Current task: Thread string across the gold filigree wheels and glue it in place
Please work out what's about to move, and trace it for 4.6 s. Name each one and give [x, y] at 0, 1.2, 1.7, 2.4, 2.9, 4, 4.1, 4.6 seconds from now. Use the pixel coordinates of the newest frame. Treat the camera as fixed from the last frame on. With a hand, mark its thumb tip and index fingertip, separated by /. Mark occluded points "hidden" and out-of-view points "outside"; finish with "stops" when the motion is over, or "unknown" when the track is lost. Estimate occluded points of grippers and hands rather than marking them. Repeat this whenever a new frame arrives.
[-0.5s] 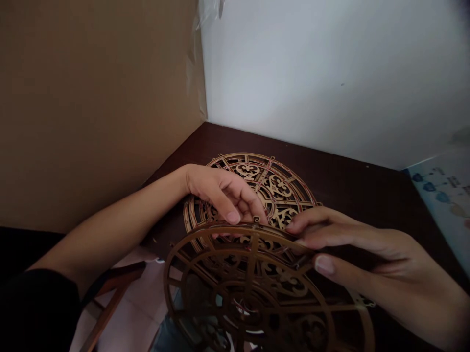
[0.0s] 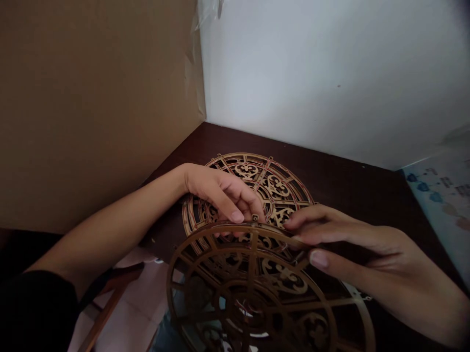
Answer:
gold filigree wheel with heart ornaments: [248, 304] [256, 310] [265, 303] [247, 293] [241, 292] [253, 265] [252, 269] [271, 301]
plain gold spoked wheel frame: [247, 310] [256, 314] [265, 306] [244, 303] [239, 297] [253, 267] [252, 270] [271, 303]
left hand: [245, 225]/[263, 232] [251, 222]/[260, 240] [254, 213]/[262, 223] [246, 211]/[274, 218] [253, 216]/[275, 222] [271, 187]/[272, 188] [273, 193]/[274, 195] [270, 236]/[264, 231]
right hand: [302, 254]/[291, 243] [299, 244]/[289, 236] [303, 226]/[294, 225] [321, 279]/[311, 255] [319, 286]/[305, 256] [303, 213]/[295, 215] [305, 211]/[292, 216] [290, 222]/[285, 227]

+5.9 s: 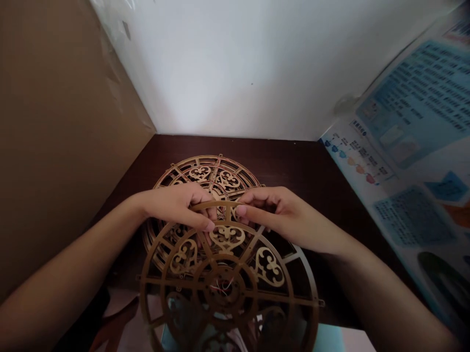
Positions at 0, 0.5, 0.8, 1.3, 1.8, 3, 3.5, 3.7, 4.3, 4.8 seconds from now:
gold filigree wheel with heart ornaments: [222, 285] [221, 287] [226, 287] [230, 285] [226, 289] [191, 254] [209, 219] [214, 237] [216, 252] [218, 260]
plain gold spoked wheel frame: [222, 286] [221, 289] [226, 289] [230, 287] [226, 290] [191, 255] [209, 219] [214, 237] [216, 252] [218, 261]
left hand: [218, 235]/[209, 234] [223, 233]/[207, 240] [217, 234]/[215, 245] [224, 231]/[219, 239] [230, 211]/[223, 230] [202, 184]/[202, 193] [191, 157]/[191, 168] [204, 171]/[201, 181] [214, 177]/[213, 190] [212, 208]/[207, 212]
right hand: [231, 215]/[238, 221] [229, 242]/[222, 224] [232, 239]/[231, 223] [232, 228]/[231, 222] [231, 206]/[240, 227] [210, 183]/[217, 193] [263, 136]/[238, 162] [239, 165]/[238, 177] [224, 184]/[235, 195] [223, 190]/[232, 198]

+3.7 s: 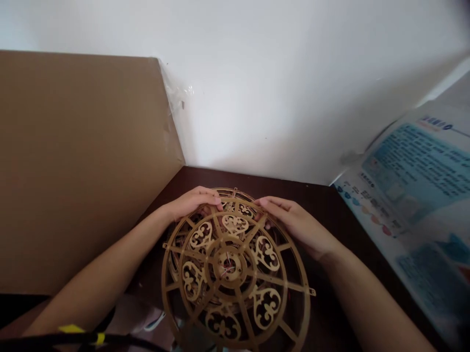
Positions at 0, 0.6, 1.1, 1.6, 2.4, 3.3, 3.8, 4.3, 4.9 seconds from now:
gold filigree wheel with heart ornaments: [229, 265] [230, 280] [233, 287] [235, 290] [235, 290] [236, 277] [235, 285] [238, 289] [238, 288]
plain gold spoked wheel frame: [229, 265] [230, 280] [233, 288] [235, 291] [235, 291] [236, 277] [238, 282] [237, 285] [236, 286]
left hand: [224, 203]/[221, 211] [233, 210]/[230, 221] [230, 236]/[224, 239] [231, 237]/[226, 242] [235, 237]/[227, 240] [230, 194]/[228, 221] [232, 230]/[227, 231] [231, 241]/[239, 224] [238, 231]/[238, 229]
right hand: [255, 202]/[253, 212] [242, 216]/[249, 227] [240, 222]/[247, 231] [242, 239]/[244, 232] [241, 241]/[244, 232] [253, 211]/[248, 212] [257, 206]/[250, 206] [252, 210]/[246, 210] [247, 214]/[243, 215]

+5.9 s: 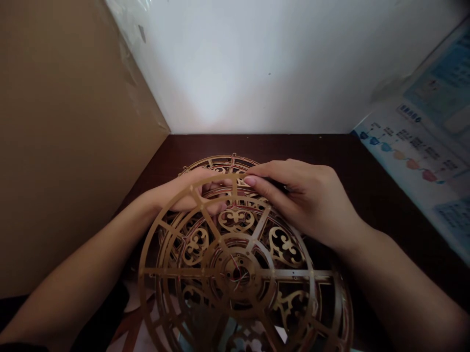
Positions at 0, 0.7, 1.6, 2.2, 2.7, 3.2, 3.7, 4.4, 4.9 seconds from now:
gold filigree wheel with heart ornaments: [239, 271] [237, 273] [225, 276] [224, 273] [223, 271] [237, 266] [234, 266] [229, 265] [226, 263]
plain gold spoked wheel frame: [236, 273] [234, 271] [219, 278] [217, 264] [219, 252] [270, 297] [245, 280] [231, 267] [226, 265]
left hand: [234, 210]/[251, 198] [241, 209]/[243, 201] [236, 220]/[261, 199] [227, 211]/[239, 195] [221, 194]/[223, 196] [226, 190]/[230, 189] [226, 177]/[233, 186] [230, 177]/[232, 188] [235, 172]/[236, 186]
right hand: [247, 180]/[242, 182] [243, 180]/[249, 187] [233, 181]/[253, 194] [243, 176]/[254, 188] [247, 170]/[249, 178] [264, 168]/[265, 183] [241, 193]/[243, 191] [242, 183]/[244, 185] [243, 184]/[238, 184]

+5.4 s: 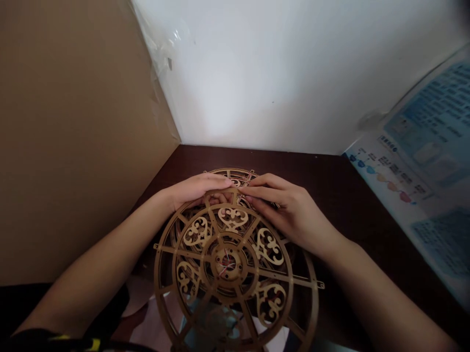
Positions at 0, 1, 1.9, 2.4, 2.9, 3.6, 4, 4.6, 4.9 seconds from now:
gold filigree wheel with heart ornaments: [228, 263] [241, 275] [243, 284] [243, 285] [253, 282] [259, 290] [236, 252] [256, 299] [247, 295]
plain gold spoked wheel frame: [228, 264] [241, 276] [243, 285] [243, 286] [253, 283] [259, 291] [236, 252] [256, 300] [247, 296]
left hand: [239, 185]/[236, 194] [249, 197]/[238, 209] [240, 229]/[233, 226] [244, 229]/[238, 229] [241, 227]/[238, 233] [256, 223]/[243, 245] [228, 175]/[223, 194] [236, 208]/[236, 216] [244, 225]/[238, 231]
right hand: [249, 201]/[235, 196] [245, 218]/[247, 214] [252, 230]/[251, 222] [248, 232]/[254, 235] [252, 224]/[247, 222] [250, 228]/[253, 226] [282, 159]/[257, 180] [259, 205]/[258, 215] [253, 204]/[250, 216]

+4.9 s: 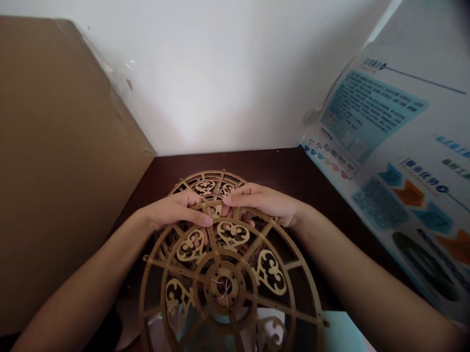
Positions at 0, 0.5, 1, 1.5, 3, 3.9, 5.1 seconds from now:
gold filigree wheel with heart ornaments: [223, 286] [227, 277] [224, 271] [221, 260] [227, 280] [234, 286] [222, 277]
plain gold spoked wheel frame: [223, 287] [227, 278] [224, 272] [221, 261] [227, 281] [234, 287] [222, 278]
right hand: [220, 204]/[223, 215] [221, 210]/[226, 214] [218, 208]/[225, 212] [230, 215]/[236, 217] [228, 227]/[228, 224] [229, 235]/[235, 235] [225, 221]/[231, 228]

